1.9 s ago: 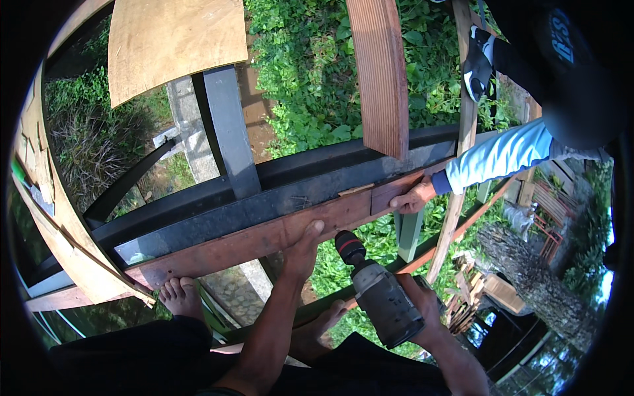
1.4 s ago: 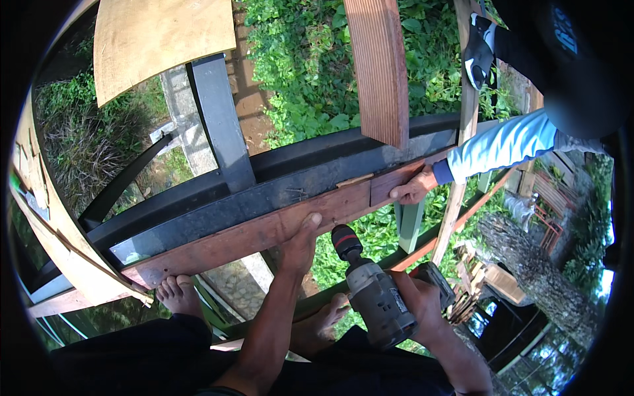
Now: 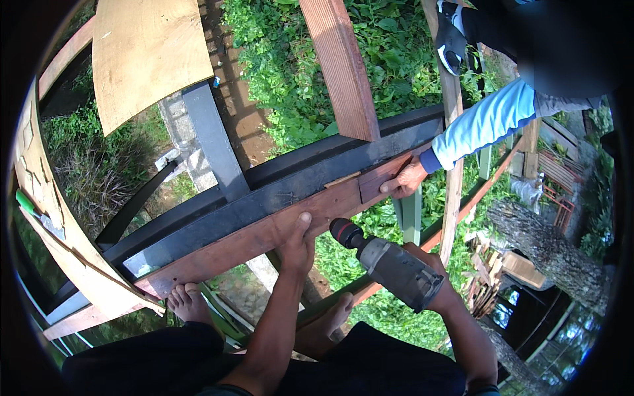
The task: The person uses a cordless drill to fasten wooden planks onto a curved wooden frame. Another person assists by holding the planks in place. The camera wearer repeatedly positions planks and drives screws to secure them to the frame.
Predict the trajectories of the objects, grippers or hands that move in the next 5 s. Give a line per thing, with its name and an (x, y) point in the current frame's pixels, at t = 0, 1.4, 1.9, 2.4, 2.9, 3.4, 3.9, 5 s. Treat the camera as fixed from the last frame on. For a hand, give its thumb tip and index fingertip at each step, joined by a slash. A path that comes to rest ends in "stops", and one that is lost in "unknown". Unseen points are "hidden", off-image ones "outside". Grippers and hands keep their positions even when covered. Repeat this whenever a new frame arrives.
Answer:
grey cordless drill: (398, 271) (418, 284) (417, 291) (410, 289) (397, 271) (401, 267) (403, 264) (411, 262)
small dark screw: (328, 219) (351, 229) (345, 235) (345, 229) (330, 214) (329, 210) hidden hidden
left hand: (307, 215)/(306, 198) (344, 240)/(353, 231) (335, 226)/(350, 210) (335, 219)/(349, 216) (322, 211)/(339, 208) (322, 208)/(337, 207) stops
right hand: (388, 288)/(395, 260) (401, 302)/(406, 289) (397, 310)/(402, 292) (396, 303)/(404, 280) (391, 287)/(394, 263) (397, 282)/(401, 256) (397, 279)/(400, 260) (404, 282)/(405, 260)

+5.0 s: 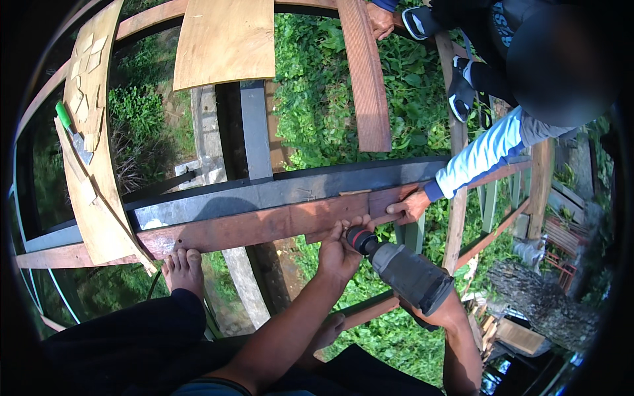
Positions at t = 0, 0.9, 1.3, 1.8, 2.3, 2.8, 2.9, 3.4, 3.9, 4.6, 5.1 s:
grey cordless drill: (408, 274) (405, 277) (405, 276) (409, 266) (404, 278) (401, 281) (403, 279) (395, 288) (385, 292) (376, 311) (382, 309)
left hand: (335, 221)/(346, 223) (339, 222)/(350, 224) (335, 222)/(351, 226) (312, 217)/(313, 219) (314, 221)/(303, 210) (315, 223)/(301, 209) (315, 224)/(302, 210) (314, 226)/(300, 215) (311, 224)/(301, 214) (307, 225)/(300, 224) (306, 226)/(301, 226)
right hand: (399, 295)/(403, 271) (400, 292)/(410, 268) (399, 291)/(407, 267) (406, 283)/(404, 260) (390, 298)/(398, 273) (389, 297)/(396, 276) (388, 298)/(397, 275) (384, 299)/(395, 278) (378, 309)/(391, 282) (368, 315)/(380, 289) (367, 312)/(380, 285)

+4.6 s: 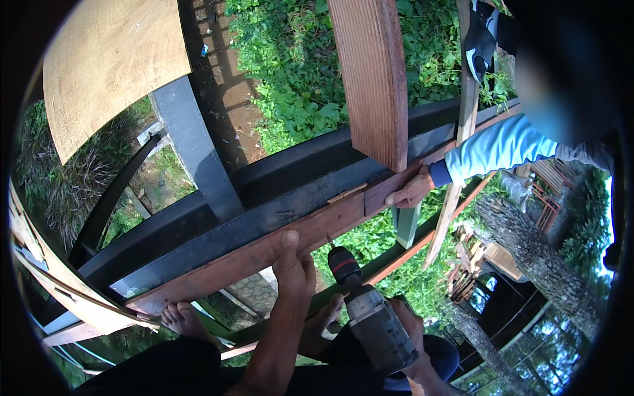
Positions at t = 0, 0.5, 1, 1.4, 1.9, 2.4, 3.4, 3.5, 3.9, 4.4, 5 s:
grey cordless drill: (377, 325) (384, 326) (378, 330) (376, 332) (373, 333) (371, 335) (384, 317) (378, 323) (388, 320) (391, 314) (391, 312)
left hand: (292, 231)/(283, 221) (291, 235)/(284, 223) (288, 238)/(288, 226) (289, 236)/(285, 226) (282, 242)/(283, 228) (280, 242)/(284, 226) (292, 225)/(288, 215) (290, 226)/(288, 216) (292, 229)/(283, 217) (293, 229)/(288, 213) (290, 221)/(281, 213)
right hand: (371, 330)/(380, 299) (369, 330)/(380, 296) (367, 334)/(379, 298) (364, 336)/(377, 298) (363, 336)/(377, 301) (363, 336)/(375, 301) (365, 326)/(386, 289) (364, 328)/(386, 295) (368, 326)/(398, 312) (371, 325)/(401, 313) (374, 324)/(396, 308)

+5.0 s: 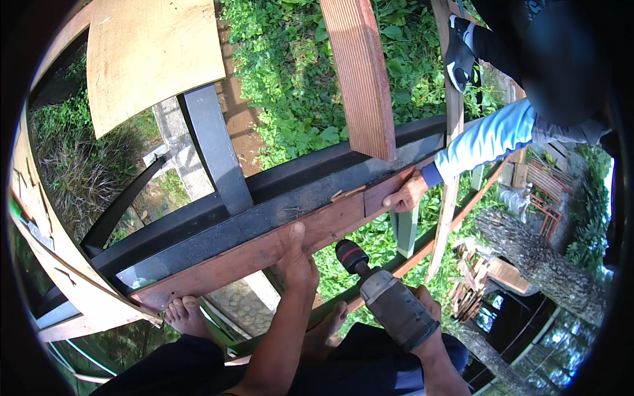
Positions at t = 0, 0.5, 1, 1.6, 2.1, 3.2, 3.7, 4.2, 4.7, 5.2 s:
grey cordless drill: (395, 306) (387, 318) (388, 320) (377, 322) (373, 321) (468, 343) (482, 343) (509, 347) (511, 392) (486, 313)
left hand: (296, 224)/(287, 219) (296, 233)/(287, 222) (291, 239)/(287, 229) (282, 239)/(286, 227) (276, 237)/(283, 226) (274, 211)/(282, 204) (322, 251)/(310, 247) unknown
right hand: (380, 319)/(400, 302) (377, 322)/(385, 290) (379, 319)/(382, 291) (374, 328)/(379, 292) (373, 325)/(378, 288) (434, 361)/(447, 322) (461, 368)/(461, 337) (482, 375)/(481, 359) outside/(499, 378) (466, 335)/(493, 299)

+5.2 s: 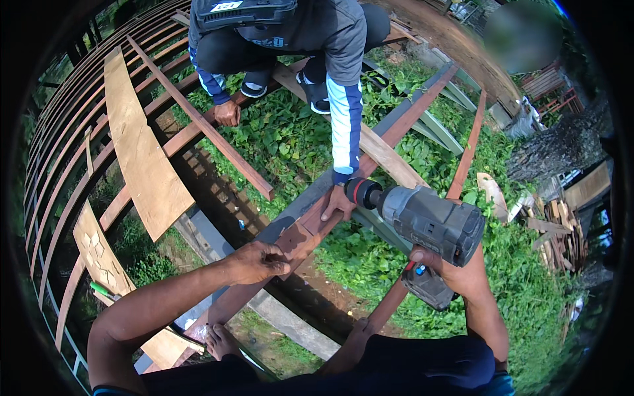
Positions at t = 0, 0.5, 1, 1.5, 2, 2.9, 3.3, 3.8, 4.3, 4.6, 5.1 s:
grey cordless drill: (428, 224) (423, 267) (410, 266) (411, 264) (415, 257) (423, 271) (420, 269) (419, 262) (423, 270) (420, 270) (418, 272)
left hand: (287, 269)/(284, 258) (310, 220)/(309, 212) (332, 241)/(308, 207) (335, 244)/(308, 214) (331, 234)/(311, 205) (308, 233)/(309, 223) (312, 230)/(314, 221) (254, 254)/(260, 245) (260, 256)/(261, 249) stops
right hand: (411, 259)/(435, 208) (409, 285)/(423, 259) (402, 279)/(409, 265) (407, 275)/(406, 271) (412, 268)/(408, 265) (420, 281)/(413, 282) (415, 282)/(411, 278) (413, 279)/(412, 272) (415, 287)/(415, 277) (411, 288)/(412, 276) (408, 290)/(408, 279)

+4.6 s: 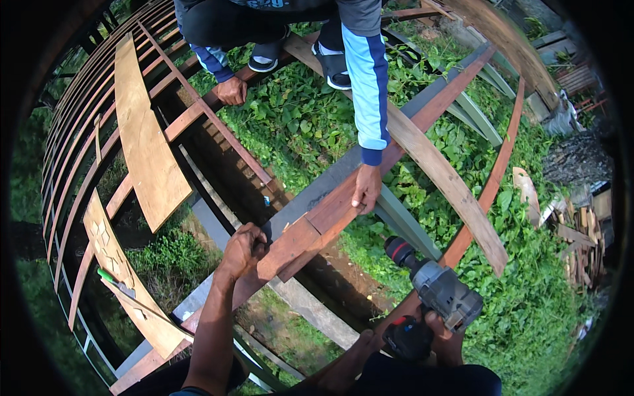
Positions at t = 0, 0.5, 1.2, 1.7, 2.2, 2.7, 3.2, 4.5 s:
grey cordless drill: (441, 294) (438, 296) (435, 300) (434, 302) (429, 303) (426, 306) (433, 313) (403, 215)
small dark screw: hidden hidden (261, 243) (255, 241) (311, 252) (357, 257) (372, 257) (359, 210)
left hand: (262, 250)/(262, 243) (265, 248)/(266, 243) (265, 247)/(266, 242) (261, 243)/(261, 239) (308, 252)/(308, 245) (349, 249)/(355, 255) (368, 245)/(367, 248) (354, 210)/(361, 204)
right hand: (426, 315)/(431, 297) (422, 318)/(425, 301) (415, 324)/(427, 299) (417, 325)/(433, 298) (406, 329)/(430, 296) (402, 334)/(415, 312) (406, 334)/(420, 315) (391, 242)/(401, 212)

